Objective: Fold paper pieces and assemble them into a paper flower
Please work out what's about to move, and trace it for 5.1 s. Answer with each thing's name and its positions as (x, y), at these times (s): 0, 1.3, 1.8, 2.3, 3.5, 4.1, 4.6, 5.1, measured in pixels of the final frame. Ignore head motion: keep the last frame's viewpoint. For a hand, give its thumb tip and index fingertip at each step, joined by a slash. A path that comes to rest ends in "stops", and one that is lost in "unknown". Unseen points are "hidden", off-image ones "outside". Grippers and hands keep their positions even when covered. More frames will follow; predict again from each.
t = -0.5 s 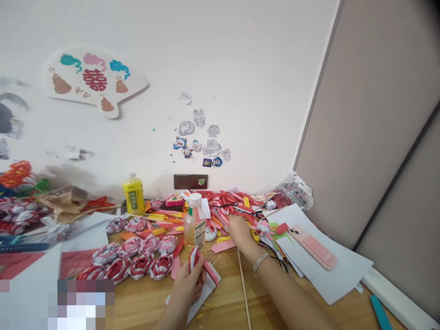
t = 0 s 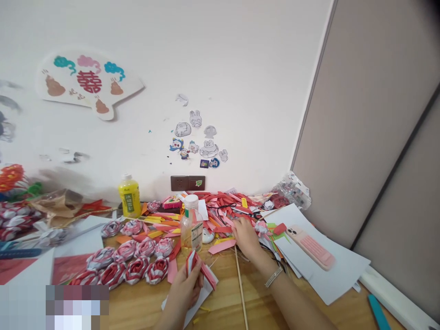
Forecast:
red, pink and white folded paper bundle: (199, 268) (195, 265) (202, 268) hidden (204, 269) (195, 263) (196, 259) (193, 258)
white folded paper strip: hidden hidden hidden (273, 226) (214, 265) (206, 262) (208, 255) hidden
right hand: (236, 226)/(232, 225) (205, 265)/(206, 270) (264, 234)/(264, 236) (276, 230)/(274, 232) (214, 262)/(209, 262) (214, 270)/(205, 264) (215, 255)/(212, 261) (208, 263)/(206, 274)

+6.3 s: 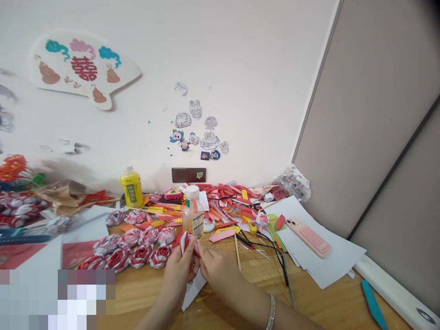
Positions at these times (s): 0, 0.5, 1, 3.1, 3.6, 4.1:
left hand: (198, 238)/(195, 259) (196, 239)/(201, 239) (202, 240)/(201, 259) unknown
right hand: (202, 257)/(195, 240) (202, 260)/(195, 238) (210, 241)/(202, 236) (256, 198)/(254, 197) (249, 203)/(245, 200) (216, 220)/(213, 221)

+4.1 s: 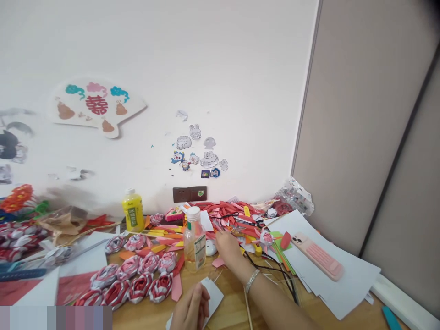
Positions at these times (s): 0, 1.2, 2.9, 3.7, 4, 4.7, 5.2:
mostly red folded paper bundle: hidden (217, 289) (200, 287) (201, 293) (202, 292) (210, 292) (212, 286)
pink folded paper strip: hidden hidden (225, 228) (208, 274) (200, 300) (217, 309) (217, 309)
left hand: (203, 283)/(209, 300) (214, 307)/(224, 295) (201, 276)/(203, 292) (203, 278)/(209, 290) unknown
right hand: (219, 241)/(216, 243) (225, 282)/(221, 280) (230, 228)/(228, 231) (222, 286)/(221, 290) (209, 296)/(209, 296) (216, 287)/(215, 277) (216, 283)/(214, 279)

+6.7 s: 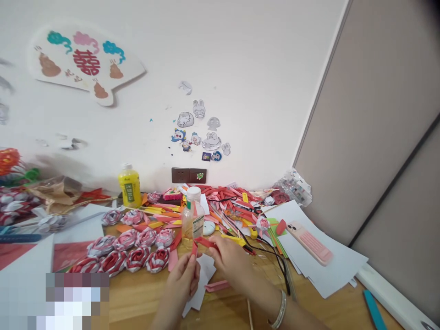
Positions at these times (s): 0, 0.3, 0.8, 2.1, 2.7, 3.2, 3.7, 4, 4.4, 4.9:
mostly red folded paper bundle: (194, 254) (193, 256) (189, 255) (179, 254) (180, 262) (193, 263) (198, 265) (198, 272) (198, 257) (199, 258)
pink folded paper strip: (217, 286) (217, 286) (217, 286) (217, 286) (228, 279) (194, 259) hidden hidden hidden hidden
red folded paper strip: (206, 243) (199, 252) (199, 266) hidden hidden hidden hidden hidden hidden hidden
left hand: (200, 254)/(199, 264) (205, 255)/(200, 262) (198, 251)/(194, 263) (187, 248)/(190, 255) (185, 245)/(187, 256) (201, 257)/(200, 263) (205, 257)/(201, 275) (202, 258)/(201, 282) (202, 256)/(200, 270) unknown
right hand: (212, 247)/(210, 245) (204, 259)/(201, 262) (200, 265)/(201, 266) (187, 270)/(181, 273) (228, 273)/(228, 279) (199, 259)/(198, 269) (202, 248)/(195, 244) (199, 257)/(192, 246) (231, 209)/(226, 210) (223, 204)/(227, 200)

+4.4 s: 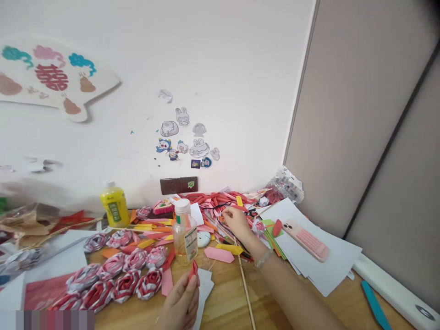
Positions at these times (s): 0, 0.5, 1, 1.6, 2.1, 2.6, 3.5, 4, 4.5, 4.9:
mostly red folded paper bundle: (193, 275) (195, 276) (196, 277) (190, 278) (182, 281) (184, 280) (179, 284) (189, 285) (187, 290) (188, 287)
white folded paper strip: hidden hidden (220, 218) (205, 270) (190, 271) (192, 277) hidden hidden hidden hidden
red folded paper strip: hidden hidden hidden (215, 275) (219, 278) (218, 264) (199, 282) hidden hidden hidden
right hand: (225, 216)/(221, 217) (218, 211)/(222, 207) (225, 216)/(227, 216) (213, 285)/(215, 297) (218, 283)/(221, 276) (226, 269)/(218, 269) (212, 293)/(206, 294) (206, 290)/(201, 299) (204, 291)/(197, 291) (205, 285)/(197, 286)

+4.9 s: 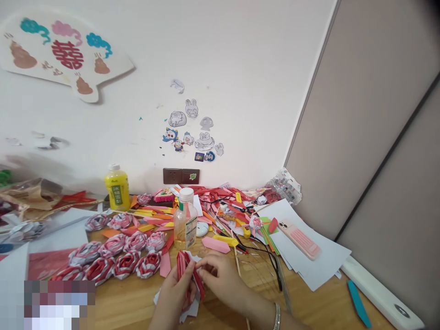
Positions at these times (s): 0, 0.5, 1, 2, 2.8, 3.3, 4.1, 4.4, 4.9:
coral red folded paper strip: hidden hidden hidden hidden hidden hidden hidden (217, 213) (221, 233)
left hand: (197, 258)/(192, 286) (196, 258)/(194, 273) (197, 257)/(194, 276) (187, 262)/(184, 279) (201, 258)/(193, 277) (190, 254)/(187, 277) (196, 257)/(197, 279) (196, 258)/(194, 277) (198, 256)/(198, 278)

